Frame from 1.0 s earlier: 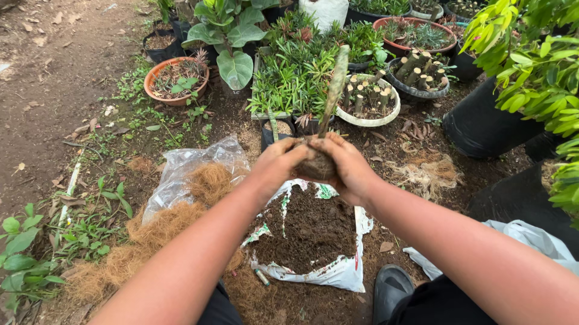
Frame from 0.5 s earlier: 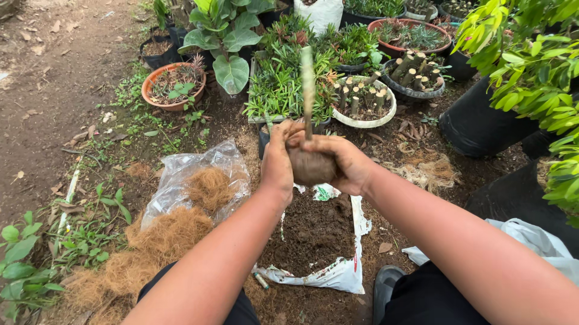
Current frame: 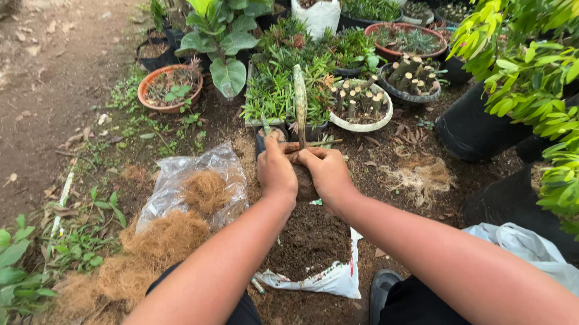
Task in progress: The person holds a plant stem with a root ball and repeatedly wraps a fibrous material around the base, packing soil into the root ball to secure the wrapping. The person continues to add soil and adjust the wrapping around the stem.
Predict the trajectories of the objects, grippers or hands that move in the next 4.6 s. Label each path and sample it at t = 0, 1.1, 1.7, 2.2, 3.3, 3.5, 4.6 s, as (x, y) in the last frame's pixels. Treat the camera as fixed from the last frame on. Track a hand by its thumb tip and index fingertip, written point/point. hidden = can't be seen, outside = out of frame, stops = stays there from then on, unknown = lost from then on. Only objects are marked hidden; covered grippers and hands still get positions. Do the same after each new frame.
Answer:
plant stem with soil root ball: (303, 166) (304, 151) (259, 197) (258, 190) (273, 165) (279, 162) (292, 204)
small clump of dark soil: hidden hidden hidden (336, 207) (330, 175) (319, 159) (306, 192)
left hand: (270, 135)/(295, 143) (286, 130)/(304, 140) (277, 209)/(267, 189) (274, 200)/(249, 181) (269, 173)/(263, 152) (270, 173)/(276, 148) (289, 199)/(298, 176)
right hand: (301, 155)/(293, 159) (314, 140)/(305, 127) (308, 183)/(312, 181) (325, 225)/(328, 213) (329, 185)/(323, 179) (330, 160)/(322, 149) (314, 200)/(297, 170)

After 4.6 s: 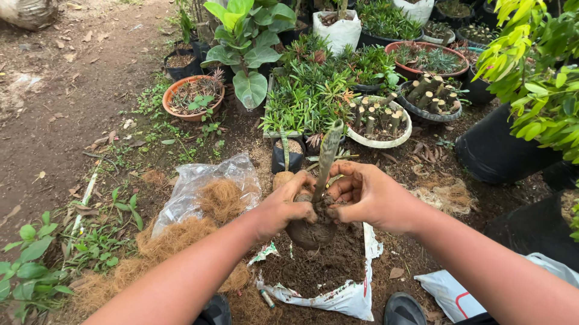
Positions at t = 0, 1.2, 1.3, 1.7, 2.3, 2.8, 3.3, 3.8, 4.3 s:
plant stem with soil root ball: (312, 218) (307, 233) (306, 234) (302, 212) (313, 197) (318, 195) (315, 191) (322, 197) (321, 192)
left hand: (309, 213)/(319, 189) (318, 239)/(331, 206) (316, 240)/(329, 209) (310, 205)/(320, 195) (304, 180)/(312, 172) (311, 175)/(311, 158) (309, 163)/(326, 165) (311, 171)/(326, 170) (308, 151)/(307, 144)
right hand: (336, 217)/(319, 185) (330, 235)/(325, 220) (329, 227)/(325, 216) (349, 172)/(344, 159) (338, 172)/(323, 172) (328, 171)/(308, 156) (319, 185)/(313, 158) (316, 190)/(317, 161) (313, 191)/(311, 162)

